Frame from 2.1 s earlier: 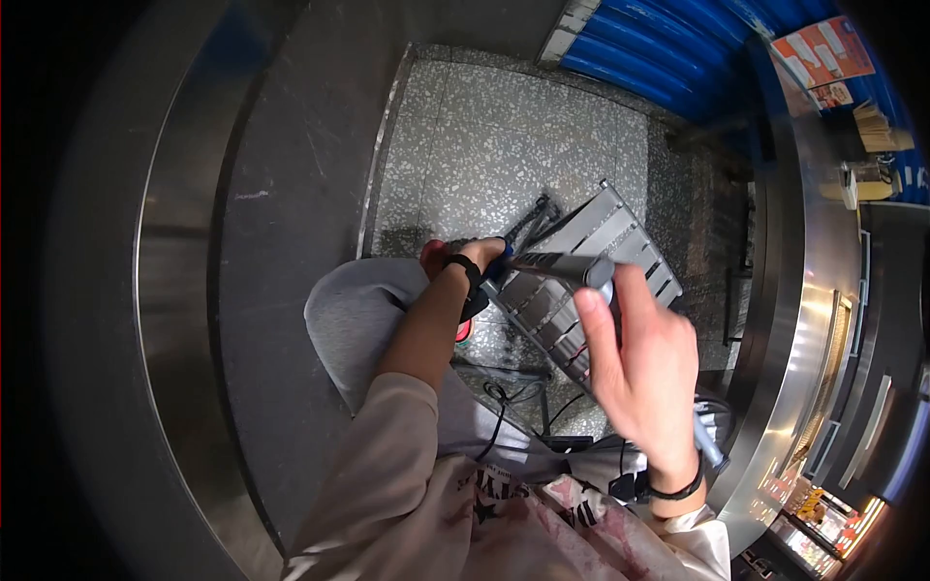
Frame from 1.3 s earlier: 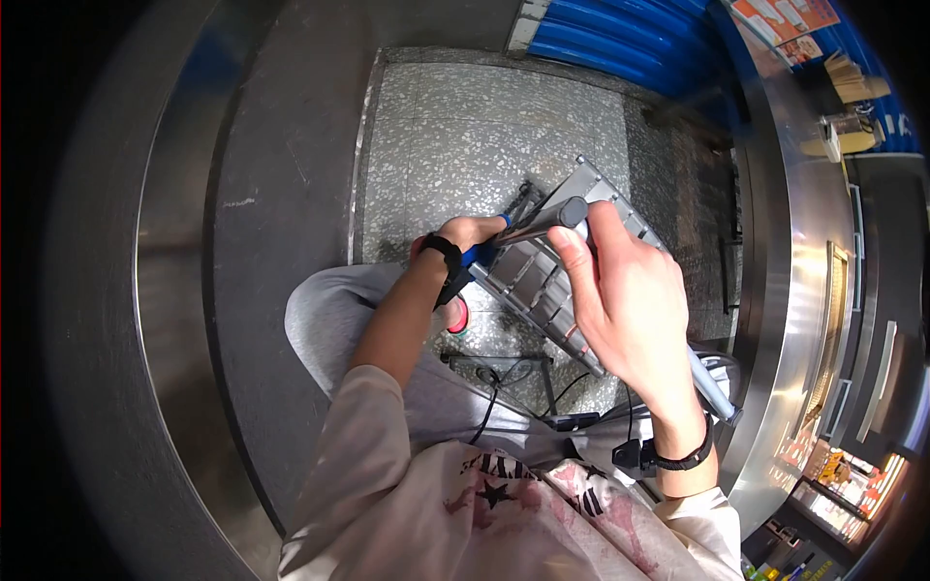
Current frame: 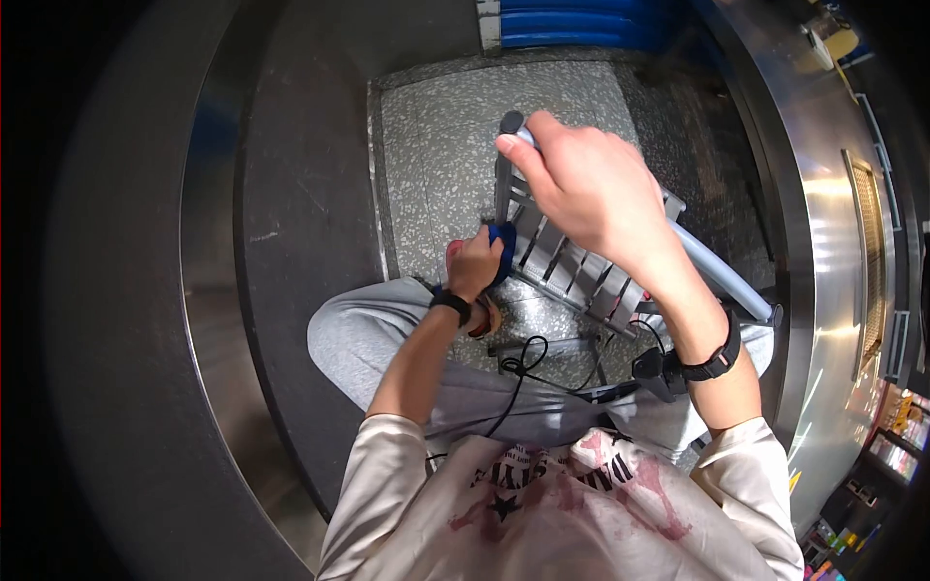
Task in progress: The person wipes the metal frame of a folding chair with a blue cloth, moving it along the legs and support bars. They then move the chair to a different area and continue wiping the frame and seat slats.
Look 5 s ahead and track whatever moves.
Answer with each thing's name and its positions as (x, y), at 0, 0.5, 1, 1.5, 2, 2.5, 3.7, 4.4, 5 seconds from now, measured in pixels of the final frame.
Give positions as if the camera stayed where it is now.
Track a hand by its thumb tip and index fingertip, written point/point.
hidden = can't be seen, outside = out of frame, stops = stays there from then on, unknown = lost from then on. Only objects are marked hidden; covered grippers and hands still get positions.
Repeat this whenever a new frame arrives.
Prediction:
gray metal folding chair: (578, 261) (580, 261) (584, 250) (580, 258) (615, 256) (605, 232) (591, 202) (598, 190) (601, 188)
blue cloth: (501, 248) (494, 250) (483, 250) (479, 260) (495, 265) (486, 231) (544, 279) (546, 301) (532, 314)
left hand: (498, 247)/(491, 240) (488, 240)/(485, 241) (471, 239)/(474, 251) (463, 229)/(482, 239) (476, 229)/(478, 248) (473, 210)/(483, 222) (546, 278)/(545, 284) (555, 292)/(546, 309) (544, 308)/(521, 315)
right hand: (512, 141)/(548, 153) (514, 134)/(545, 154) (511, 122)/(545, 135) (515, 169)/(546, 164) (701, 294)/(702, 286) (678, 238)/(687, 237) (631, 161)/(655, 193) (692, 154)/(706, 167) (699, 195)/(716, 181)

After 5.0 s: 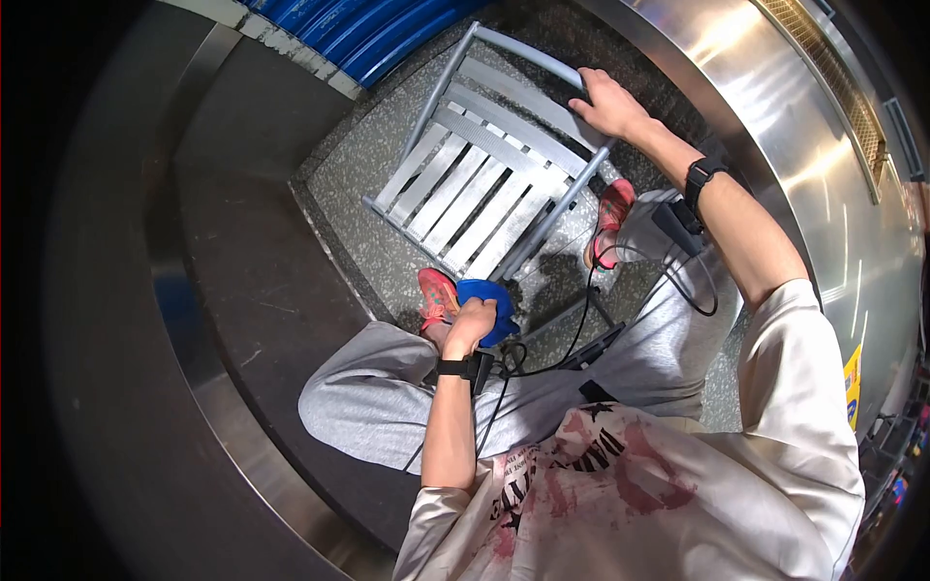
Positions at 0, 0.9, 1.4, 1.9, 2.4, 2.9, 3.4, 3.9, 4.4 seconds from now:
gray metal folding chair: (487, 157) (486, 160) (486, 160) (487, 167) (497, 163) (492, 171) stops
blue cloth: (488, 305) (547, 285) (523, 284) (504, 303) (512, 294) (513, 307) (520, 306) (532, 314) (538, 312)
left hand: (492, 295)/(483, 310) (552, 316)/(545, 303) (518, 300)/(522, 301) (472, 291)/(484, 291) (498, 293)/(486, 293) (500, 292)/(482, 294) (506, 295)/(492, 298) (516, 303)/(511, 302) (516, 301)/(510, 309)
right hand: (570, 100)/(582, 75) (550, 283)/(537, 286) (521, 269)/(519, 257) (510, 298)/(504, 278) (515, 291)/(508, 270) (516, 300)/(504, 288) (511, 295)/(505, 286) (536, 303)/(518, 301) (547, 296)/(529, 293)

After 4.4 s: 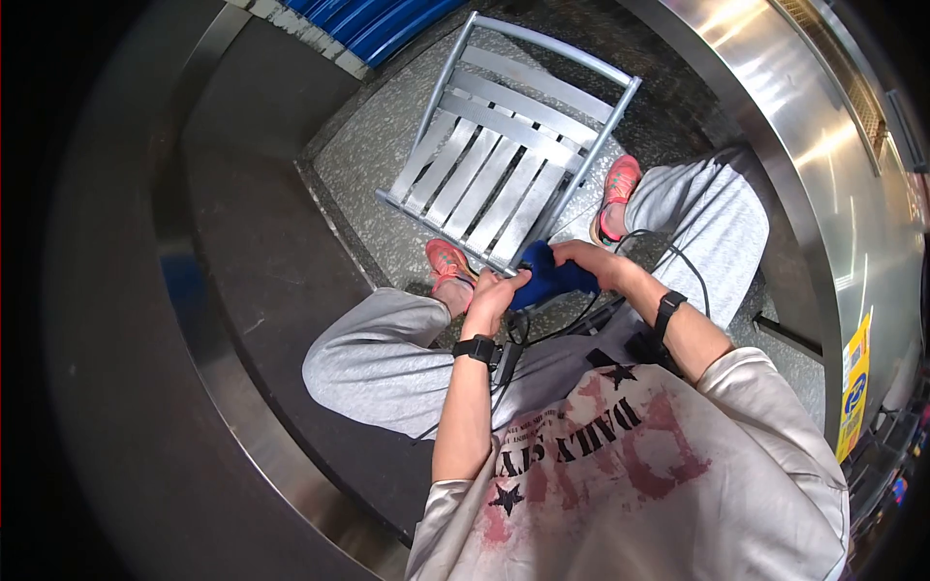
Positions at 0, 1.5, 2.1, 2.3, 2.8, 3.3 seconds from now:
gray metal folding chair: (498, 145) (526, 134) (515, 143) (514, 145) (517, 136) (537, 129)
blue cloth: (546, 279) (548, 255) (549, 267) (543, 273) (546, 269) (549, 255)
left hand: (524, 269)/(517, 277) (522, 252)/(533, 256) (527, 271)/(528, 266) (528, 269)/(527, 267) (531, 264)/(530, 268) (533, 263)/(538, 261)
right hand: (555, 262)/(537, 260) (552, 243)/(544, 229) (555, 246)/(542, 228) (540, 264)/(530, 249) (548, 257)/(539, 244) (562, 253)/(552, 234)

